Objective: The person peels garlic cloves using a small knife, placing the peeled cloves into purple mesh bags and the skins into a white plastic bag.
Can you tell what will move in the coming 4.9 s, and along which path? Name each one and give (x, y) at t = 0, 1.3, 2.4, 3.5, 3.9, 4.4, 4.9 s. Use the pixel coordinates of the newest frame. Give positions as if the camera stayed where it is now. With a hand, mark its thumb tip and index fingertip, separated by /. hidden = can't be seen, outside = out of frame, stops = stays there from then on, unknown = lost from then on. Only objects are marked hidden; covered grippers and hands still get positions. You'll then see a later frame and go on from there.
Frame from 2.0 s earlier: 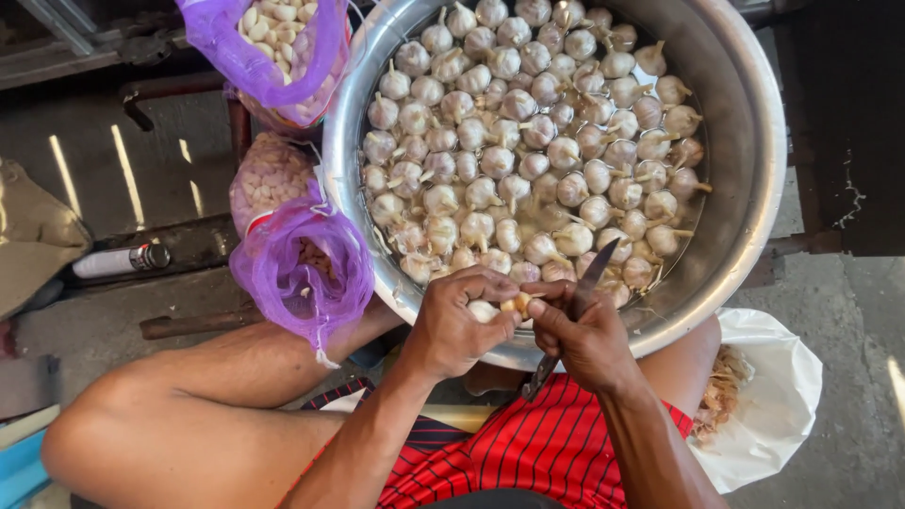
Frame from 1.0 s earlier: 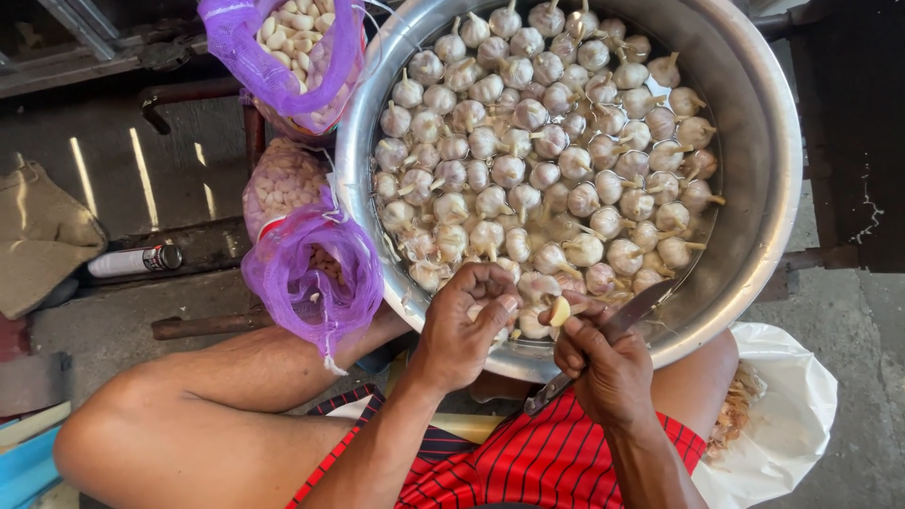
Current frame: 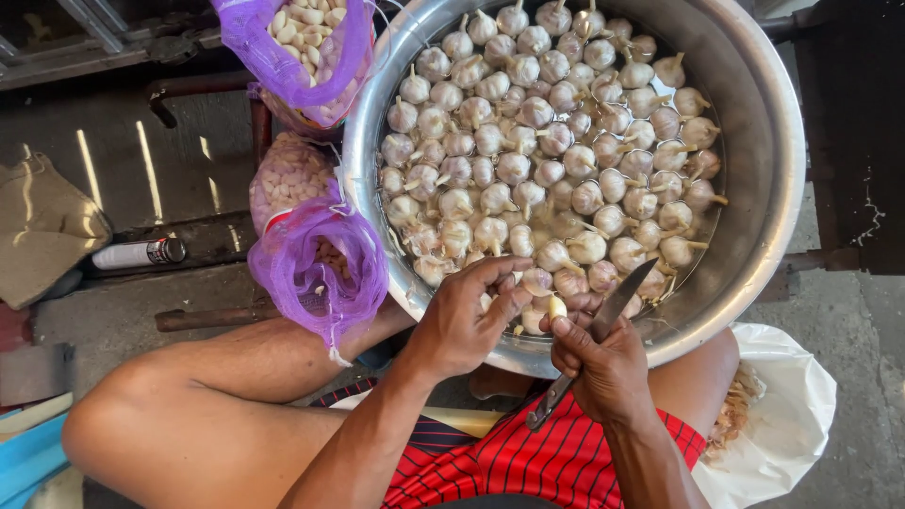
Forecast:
small knife: (595, 336) hidden (593, 339) (616, 350) (610, 360) (605, 352) (618, 346)
pale garlic clove: hidden hidden (558, 314) (574, 323) (569, 334) (561, 334) (560, 327)
left hand: (526, 293)/(533, 268) (475, 302)/(469, 288) (547, 323)/(567, 309) (569, 337)/(565, 317) (546, 315)/(543, 321) (553, 323)/(550, 323) (545, 322)/(536, 338)
right hand: (556, 324)/(565, 304) (459, 298)/(466, 287) (565, 316)/(556, 304) (576, 336)/(572, 315) (577, 347)/(572, 321) (578, 336)/(564, 321) (579, 327)/(566, 317)

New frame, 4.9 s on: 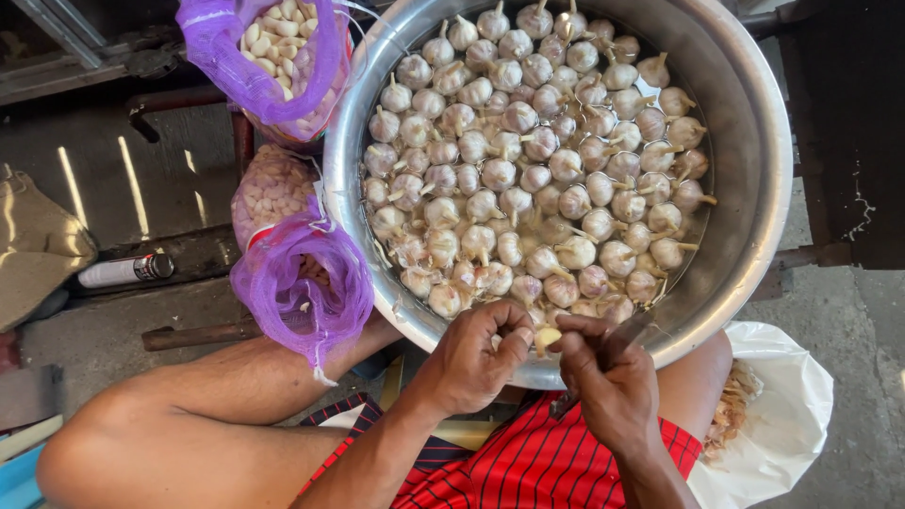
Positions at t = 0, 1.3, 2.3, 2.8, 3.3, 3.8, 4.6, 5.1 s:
small knife: (605, 356) (599, 361) (595, 367) (602, 354) (549, 321) (499, 290) (564, 303) (610, 312)
pale garlic clove: (546, 338) (556, 333) (563, 343) (563, 325) (437, 322) (311, 319) stops
garlic bulb: hidden hidden hidden hidden hidden (451, 300) (547, 323) (563, 294)
left hand: (528, 336)/(520, 353) (558, 350)/(542, 306) (541, 342)/(539, 341) (476, 307)/(482, 284) (454, 297)/(462, 281) (455, 302)/(448, 280) (558, 336)/(555, 302) (550, 278)/(558, 283)
right hand: (565, 338)/(552, 327) (560, 347)/(562, 327) (567, 353)/(558, 327) (566, 338)/(558, 311) (395, 302)/(400, 286) (466, 317)/(477, 271) (563, 323)/(557, 329) (591, 289)/(581, 298)

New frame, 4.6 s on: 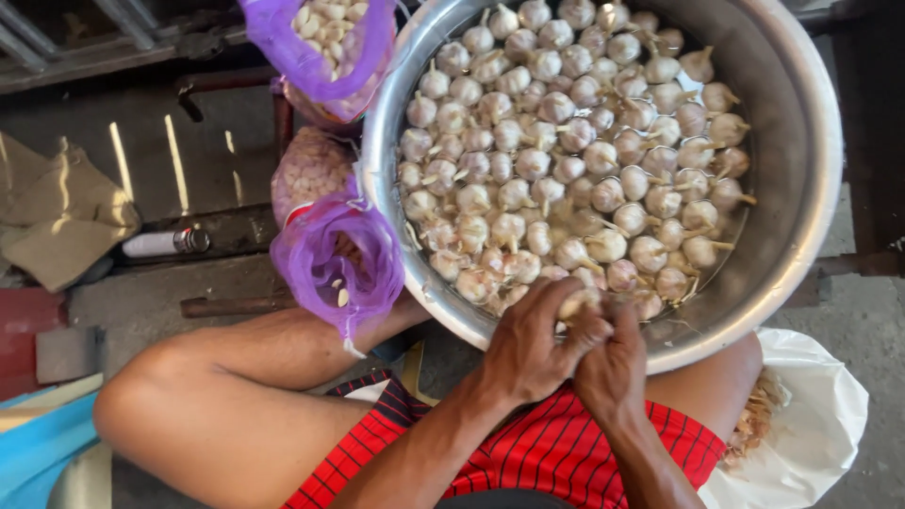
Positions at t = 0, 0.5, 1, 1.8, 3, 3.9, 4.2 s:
small knife: (595, 287) (642, 298) (612, 332) hidden (636, 316) (592, 308) (583, 307)
garlic bulb: (577, 305) (595, 277) (548, 313) (567, 291) (471, 229) (555, 268) (556, 273)
left hand: (591, 315)/(585, 285) (584, 259)/(591, 266) (529, 305)/(554, 281) (580, 315)/(589, 254) (510, 228)/(503, 209) (557, 278)/(560, 246) (565, 283)/(564, 251)
right hand: (592, 307)/(585, 313) (624, 274)/(612, 284) (579, 287)/(579, 310) (596, 287)/(586, 259) (601, 298)/(594, 276) (594, 303)/(579, 258) (581, 311)/(560, 286)

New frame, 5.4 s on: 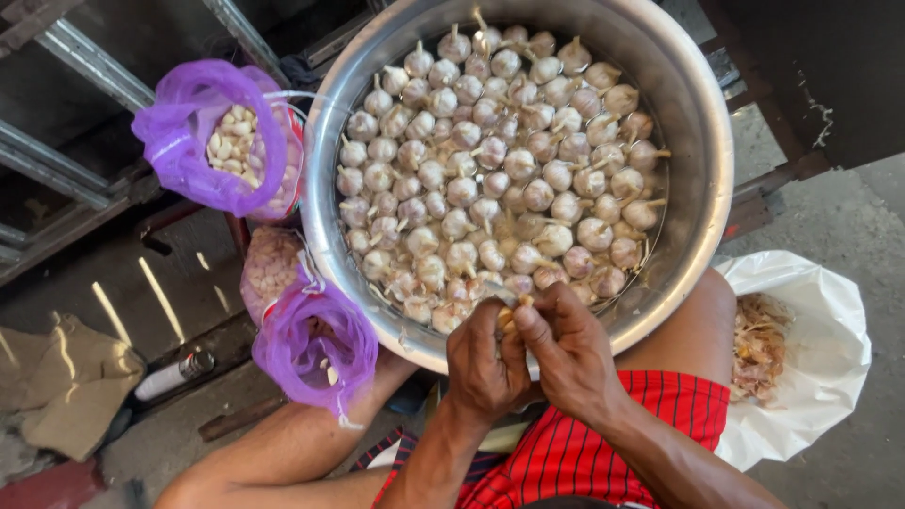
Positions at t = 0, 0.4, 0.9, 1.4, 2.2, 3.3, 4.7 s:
small knife: (516, 301) (537, 327) (528, 336) (556, 322) (547, 343) (563, 327) (574, 326)
garlic bulb: (509, 314) (491, 306) (491, 311) (502, 308) (463, 324) (487, 323) (485, 322)
brownish garlic clove: hidden hidden hidden hidden (506, 305) (521, 313) (523, 313)
left hand: (520, 325)/(509, 297) (498, 322)/(496, 283) (495, 331)/(491, 286) (510, 328)/(513, 283) (500, 323)/(496, 298) (499, 308)/(508, 307) (520, 334)/(514, 301)
right hand: (524, 310)/(531, 324) (532, 335)/(508, 277) (527, 343)/(501, 295) (546, 310)/(526, 292) (543, 294)/(520, 288) (529, 307)/(523, 299) (535, 316)/(523, 294)

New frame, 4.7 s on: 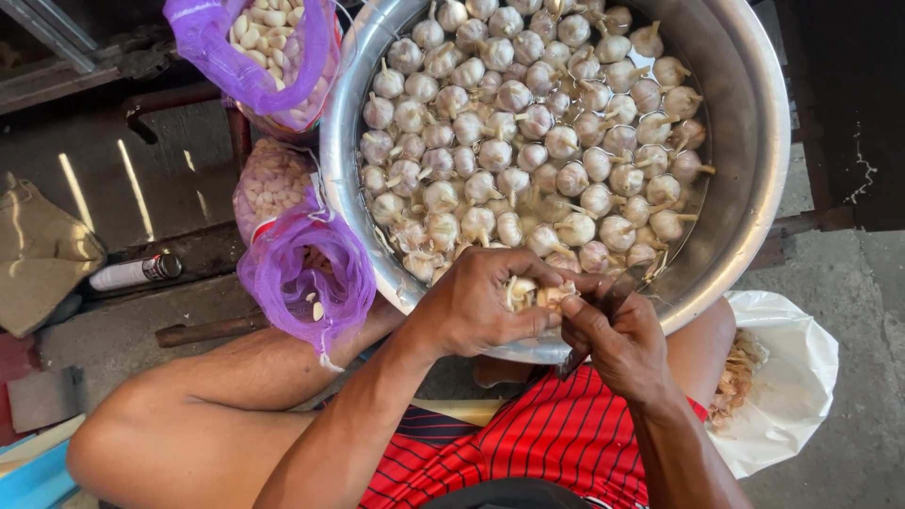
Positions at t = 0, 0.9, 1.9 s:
garlic bulb: (520, 294) (515, 318) (518, 309)
left hand: (556, 316)/(556, 280) (548, 318)/(562, 302) (532, 304)/(545, 299)
right hand: (565, 300)/(555, 276) (573, 308)/(572, 292) (567, 304)/(570, 289)

